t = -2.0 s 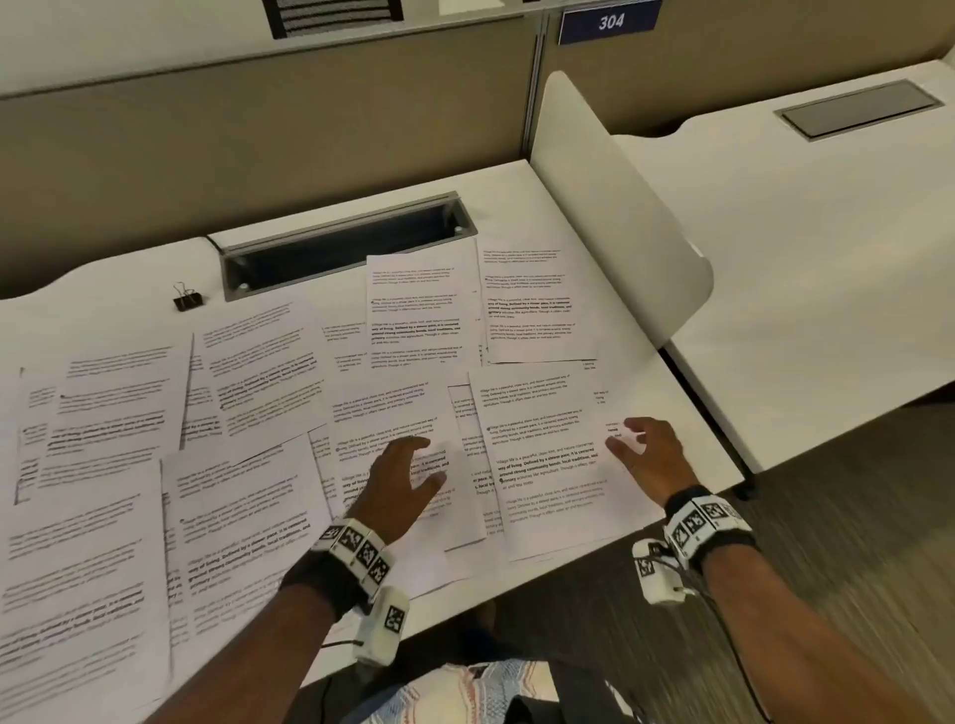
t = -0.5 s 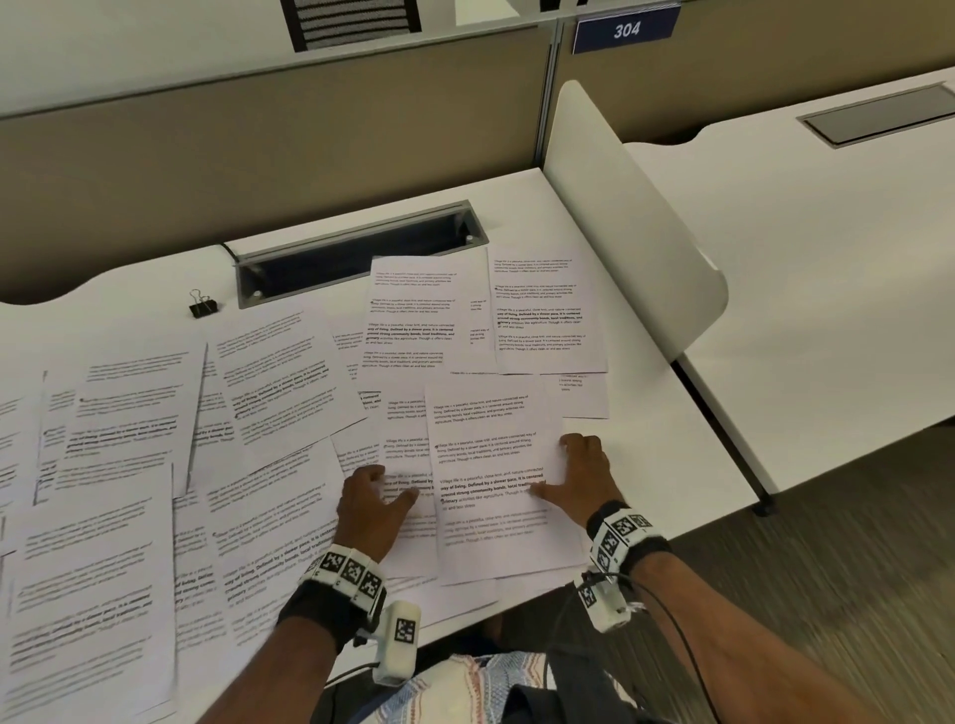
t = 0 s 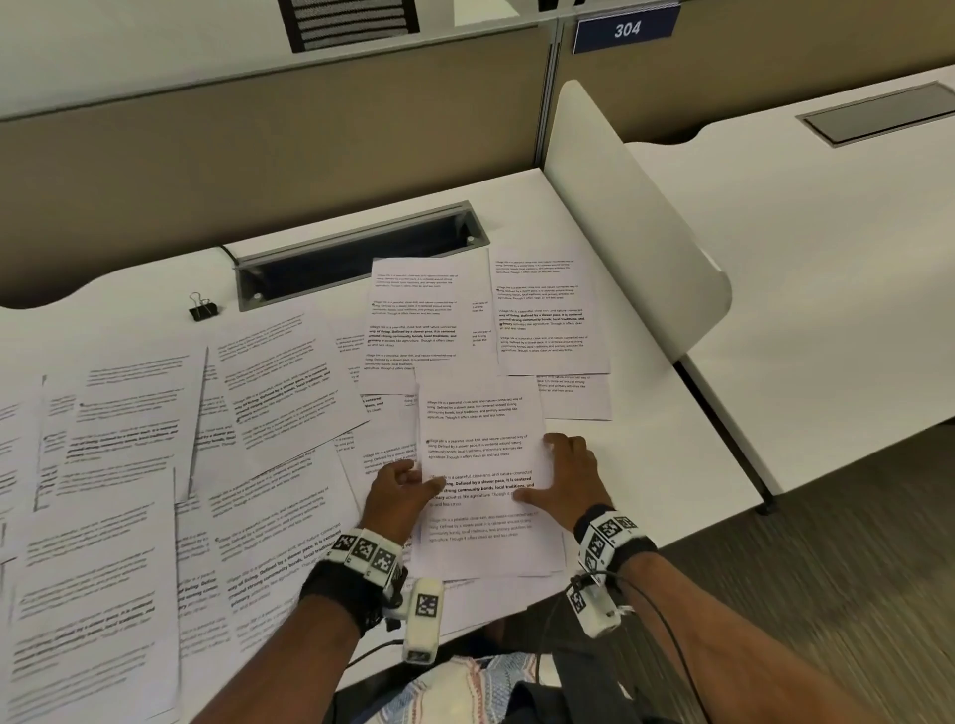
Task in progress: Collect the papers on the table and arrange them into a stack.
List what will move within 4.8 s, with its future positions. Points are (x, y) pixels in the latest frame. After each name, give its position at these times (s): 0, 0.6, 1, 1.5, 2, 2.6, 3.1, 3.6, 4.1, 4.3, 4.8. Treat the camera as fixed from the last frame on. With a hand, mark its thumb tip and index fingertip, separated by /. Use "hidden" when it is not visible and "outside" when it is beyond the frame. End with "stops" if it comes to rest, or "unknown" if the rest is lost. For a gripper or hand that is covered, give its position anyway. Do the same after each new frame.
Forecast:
stack of printed papers: (488, 476) (489, 474) (478, 466) (468, 394) (449, 416) (505, 491) (511, 499) (500, 506) (493, 506) (488, 498) (451, 463)
printed paper sheet: hidden hidden hidden (440, 554) (440, 554) (423, 509) (430, 514) hidden hidden hidden hidden
left hand: (442, 482)/(413, 466) (464, 474)/(459, 464) (448, 469)/(450, 454) (415, 431)/(419, 420) (405, 437)/(405, 422) (421, 526)/(399, 474) (431, 507)/(396, 470) (452, 499)/(420, 481) (458, 487)/(451, 473) (449, 479)/(443, 461) (399, 469)/(401, 454)
right hand: (513, 491)/(547, 440) (508, 492)/(542, 441) (518, 468)/(547, 435) (510, 399)/(515, 374) (495, 409)/(499, 384) (539, 467)/(540, 445) (542, 487)/(563, 455) (527, 500)/(550, 457) (519, 500)/(544, 460) (520, 494)/(542, 460) (495, 448)/(503, 420)

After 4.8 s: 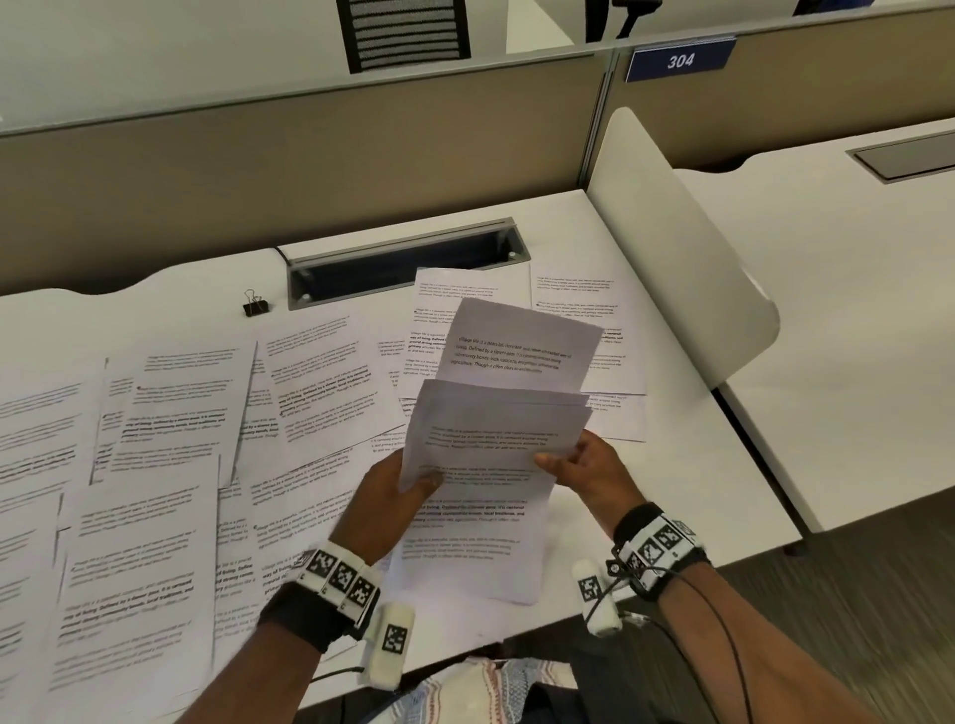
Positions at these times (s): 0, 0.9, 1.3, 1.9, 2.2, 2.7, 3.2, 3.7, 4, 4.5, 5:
stack of printed papers: (489, 470) (481, 392) (462, 373) (475, 391) (478, 408) (470, 421) (461, 416) (421, 387) (368, 383) (377, 384) (434, 397)
printed paper sheet: (589, 316) (589, 316) (589, 316) (589, 316) (589, 316) (589, 316) (589, 316) (589, 316) (589, 316) (548, 231) (468, 137)
left hand: (441, 472)/(444, 458) (444, 418)/(441, 390) (439, 409)/(428, 382) (445, 429)/(436, 395) (449, 439)/(444, 403) (443, 439)/(442, 407) (433, 435)/(430, 416) (403, 413)/(397, 408) (359, 406)/(344, 401) (367, 407)/(352, 403) (413, 407)/(402, 389)
right hand: (534, 459)/(541, 433) (538, 397)/(544, 369) (524, 382)/(552, 351) (511, 399)/(537, 357) (505, 415)/(538, 364) (500, 419)/(531, 376) (496, 424)/(505, 399) (491, 375)/(494, 369) (522, 412)/(562, 365) (552, 398)/(574, 371) (503, 389)/(512, 364)

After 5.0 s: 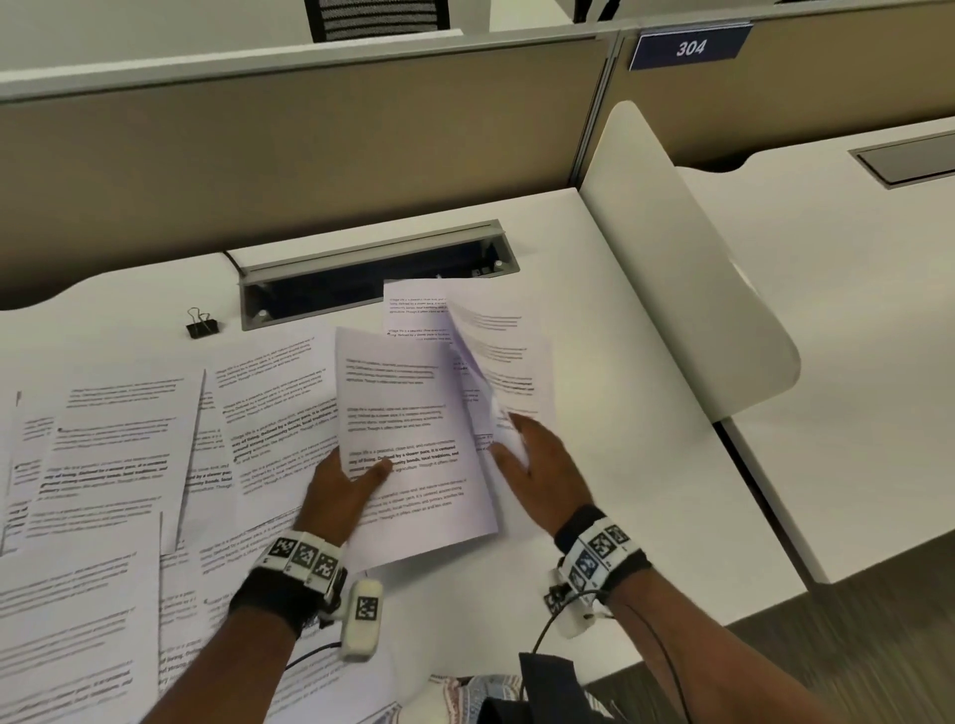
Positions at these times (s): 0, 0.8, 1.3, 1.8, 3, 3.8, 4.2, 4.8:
stack of printed papers: (413, 448) (432, 457) (432, 442) (340, 429) (319, 439) (352, 440) (395, 470) (414, 443)
printed paper sheet: (503, 373) (442, 409) (423, 394) hidden hidden hidden hidden hidden
printed paper sheet: (425, 311) (425, 311) (425, 311) (444, 357) (501, 387) (486, 357) (420, 437) hidden
left hand: (390, 462)/(376, 439) (409, 464)/(397, 444) (422, 472)/(407, 447) (333, 485)/(298, 461) (321, 495)/(287, 472) (342, 487)/(313, 458) (352, 488)/(354, 471) (384, 497)/(369, 471)
right hand: (494, 443)/(503, 408) (492, 447)/(514, 416) (481, 456)/(497, 420) (482, 399)/(496, 365) (543, 419)/(589, 393) (549, 383)/(571, 337) (462, 448)/(489, 400) (458, 430)/(470, 413)

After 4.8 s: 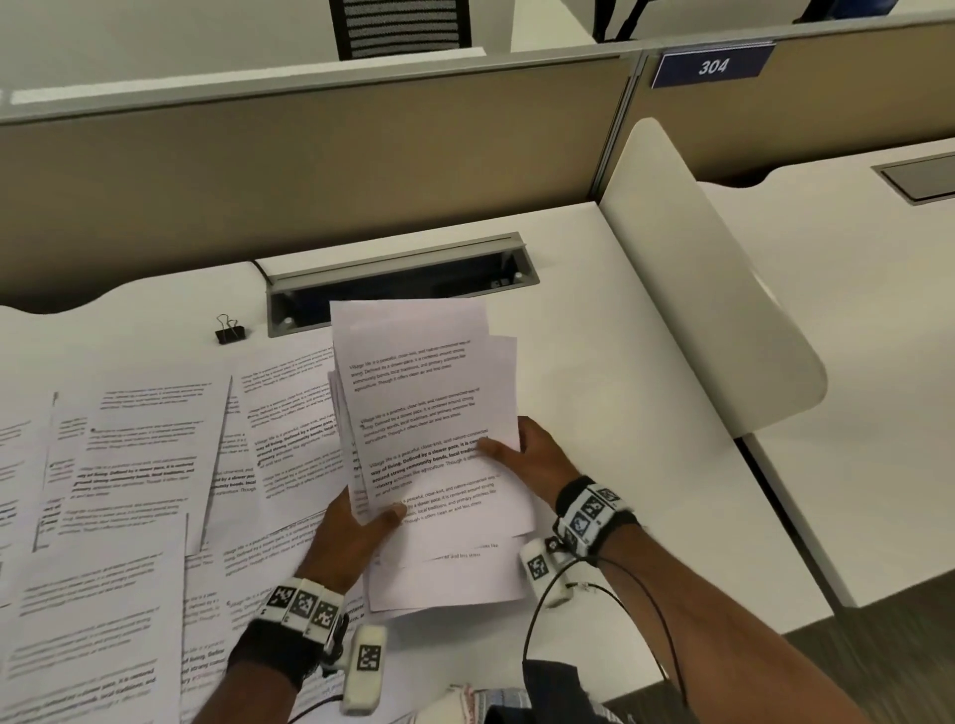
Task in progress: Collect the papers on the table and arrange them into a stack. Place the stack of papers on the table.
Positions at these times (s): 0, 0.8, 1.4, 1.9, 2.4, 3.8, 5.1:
stack of printed papers: (436, 452) (473, 421) (494, 432) (489, 438) (445, 448) (406, 547) (325, 532)
printed paper sheet: hidden hidden hidden hidden hidden (311, 625) (292, 552)
left hand: (405, 505)/(391, 479) (441, 433)/(435, 399) (461, 439)/(464, 411) (459, 441)/(452, 415) (409, 456)/(406, 444) (254, 630)/(222, 607) (202, 532)/(209, 511)
right hand: (479, 440)/(490, 424) (518, 405)/(535, 375) (525, 416)/(547, 389) (522, 424)/(536, 398) (490, 476)/(496, 446) (429, 568)/(441, 542) (405, 506)/(394, 508)

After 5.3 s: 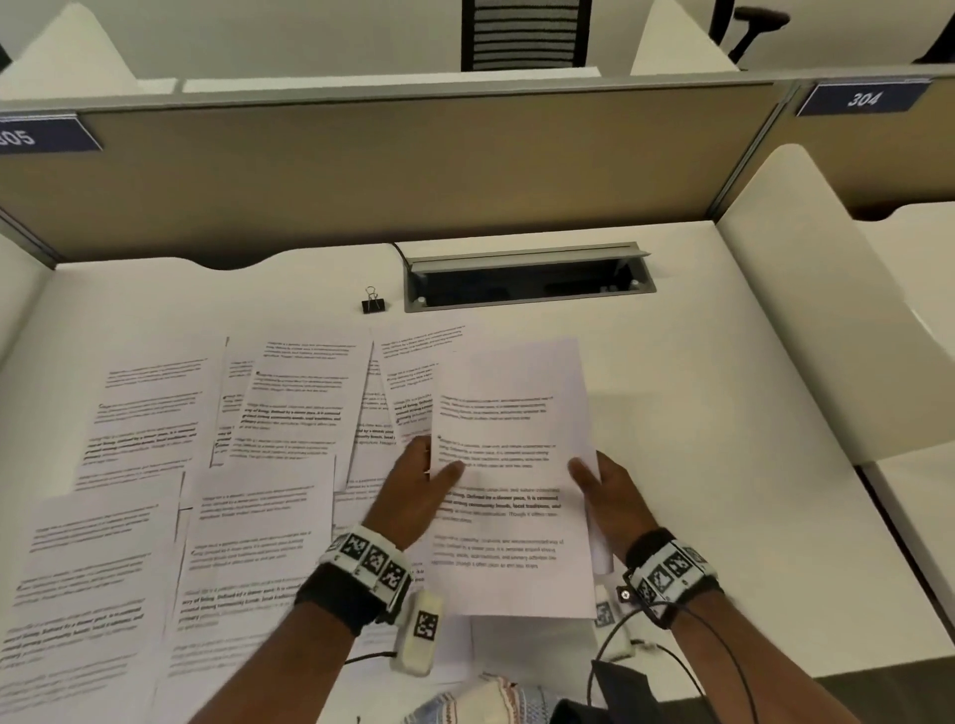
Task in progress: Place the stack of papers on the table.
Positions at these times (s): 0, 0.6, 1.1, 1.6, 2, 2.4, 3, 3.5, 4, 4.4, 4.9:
stack of printed papers: (512, 478) (623, 445) (632, 444) (631, 445) (625, 443) (645, 437) (624, 449) (624, 445) (628, 444) (630, 439) (582, 468)
printed paper sheet: (410, 381) (461, 371) (472, 371) (464, 372) (487, 363) (637, 366) (642, 427) (639, 423) (645, 424) hidden hidden
printed paper sheet: (527, 400) (527, 400) (527, 400) (527, 400) (527, 400) (527, 400) (497, 412) (489, 412) (514, 354) (563, 343) (584, 471)
left hand: (457, 459)/(449, 439) (439, 426)/(386, 410) (446, 431)/(392, 408) (428, 432)/(385, 404) (443, 415)/(418, 404) (566, 433)/(546, 401) (493, 432)/(458, 411) (472, 437)/(428, 412) (480, 370)/(470, 367) (522, 343)/(510, 332) (535, 463)/(514, 435)
right hand: (569, 459)/(559, 455) (658, 448)/(668, 433) (667, 447)/(676, 433) (669, 448)/(676, 435) (662, 449)/(668, 435) (679, 431)/(673, 425) (664, 455)/(674, 437) (661, 452)/(672, 435) (665, 448)/(678, 432) (662, 445)/(673, 430) (653, 438)/(630, 430)

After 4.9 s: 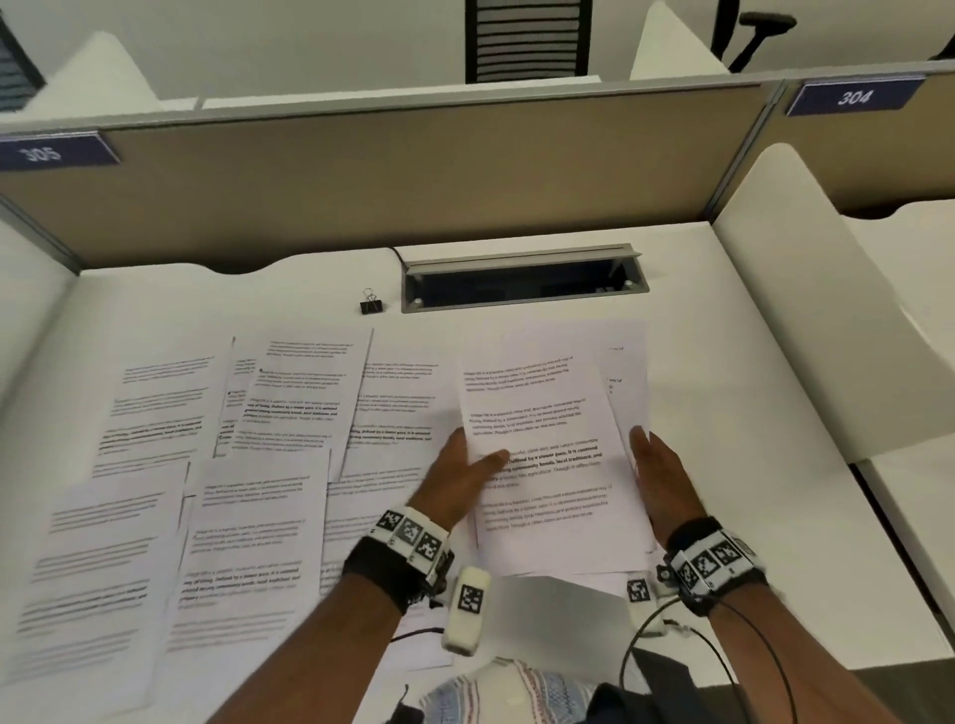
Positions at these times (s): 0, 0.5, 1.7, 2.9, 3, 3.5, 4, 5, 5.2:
stack of printed papers: (560, 460) (546, 496) (599, 511) (614, 505) (614, 502) (604, 489) (494, 474) (477, 403) (478, 426)
printed paper sheet: (546, 455) (510, 540) (597, 556) (625, 533) (625, 528) (614, 510) hidden hidden hidden
printed paper sheet: (366, 522) (366, 522) (453, 540) (475, 509) (475, 504) (445, 450) (475, 507) hidden hidden
printed paper sheet: (397, 408) (397, 408) (424, 384) (462, 384) (462, 378) (393, 329) hidden hidden hidden
left hand: (512, 453)/(495, 428) (428, 531)/(398, 491) (442, 492)/(392, 463) (432, 454)/(425, 482) (441, 464)/(435, 472) (396, 417)/(395, 418) (423, 451)/(428, 454) (428, 444)/(418, 407) (433, 440)/(424, 403)
right hand: (629, 430)/(610, 424) (583, 493)/(592, 468) (638, 518)/(648, 495) (654, 509)/(665, 489) (655, 506)/(665, 486) (642, 492)/(652, 473) (557, 467)/(564, 443) (527, 432)/(535, 413) (522, 437)/(533, 411)

